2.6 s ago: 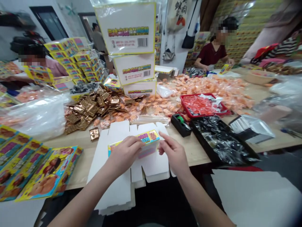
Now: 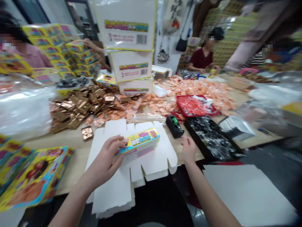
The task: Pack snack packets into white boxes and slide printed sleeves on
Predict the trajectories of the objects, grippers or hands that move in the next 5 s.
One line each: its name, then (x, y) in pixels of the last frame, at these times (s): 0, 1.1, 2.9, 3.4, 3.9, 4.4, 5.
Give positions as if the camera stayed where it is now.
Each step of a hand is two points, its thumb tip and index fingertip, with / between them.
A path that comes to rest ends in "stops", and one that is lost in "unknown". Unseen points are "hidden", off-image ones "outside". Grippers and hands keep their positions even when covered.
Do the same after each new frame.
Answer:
yellow and blue printed snack box: (137, 144) (141, 142) (66, 148) stops
right hand: (184, 136)/(181, 137) (130, 152)/(136, 137) (123, 187)/(124, 180) unknown

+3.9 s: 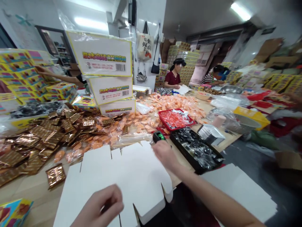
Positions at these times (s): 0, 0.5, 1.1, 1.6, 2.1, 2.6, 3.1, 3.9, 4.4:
bunch of wrapped orange candies: hidden hidden (143, 137) (164, 156) (176, 219) (180, 209) (192, 214) outside hidden
right hand: (153, 151)/(151, 151) (157, 120)/(155, 119) (148, 130)/(144, 127) (160, 148)/(161, 156) (184, 203)/(178, 199) (195, 212)/(181, 190) (196, 220)/(188, 202) (197, 226)/(194, 226) (178, 191)/(177, 190)

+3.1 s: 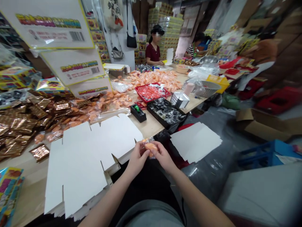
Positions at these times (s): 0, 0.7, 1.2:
bunch of wrapped orange candies: (150, 148) (168, 172) hidden
left hand: (150, 149)/(148, 145) (134, 145)/(130, 137) (134, 145)/(130, 137)
right hand: (151, 149)/(150, 143) (166, 162)/(164, 163) (153, 145)/(153, 145)

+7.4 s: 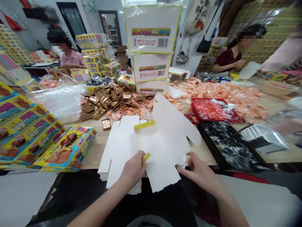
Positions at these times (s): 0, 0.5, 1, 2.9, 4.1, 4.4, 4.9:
white folding box with yellow flaps: (164, 145) (162, 143) (158, 139) hidden (143, 144) stops
clear bag of wooden sticks: hidden hidden hidden hidden (201, 163) (197, 165) (182, 163)
left hand: (143, 160)/(146, 159) (145, 178)/(150, 162) (147, 160)/(148, 157) unknown
right hand: (179, 169)/(180, 162) (173, 152)/(168, 154) unknown

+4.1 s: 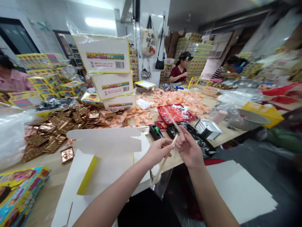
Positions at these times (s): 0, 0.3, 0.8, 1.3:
clear bag of wooden sticks: (164, 167) (160, 170) (148, 174) (143, 165)
left hand: (173, 144)/(173, 141) (170, 149)/(166, 148) (156, 141)/(155, 147) (148, 140)/(147, 146)
right hand: (184, 133)/(180, 127) (179, 137)/(175, 131) (164, 141)/(161, 134) (165, 137)/(164, 132)

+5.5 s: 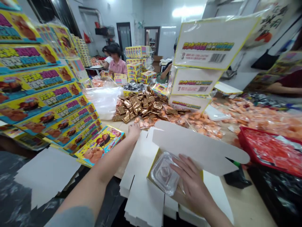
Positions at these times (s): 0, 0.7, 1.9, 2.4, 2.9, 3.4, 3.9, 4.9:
white folding box with yellow flaps: (182, 167) (179, 167) (179, 167) (179, 167) (179, 167) (179, 167) (176, 167) (165, 168)
small foil tray: (165, 173) (161, 174) (161, 174) (161, 174) (161, 174) (161, 174) (161, 169) (153, 167)
gold foil snack packet: hidden (172, 181) (162, 171) stops
single wrapped orange candy: hidden hidden hidden hidden (149, 122) (134, 106) (189, 173) (191, 185)
right hand: (184, 177)/(170, 168) (176, 173)/(178, 153) (179, 178)/(173, 169) unknown

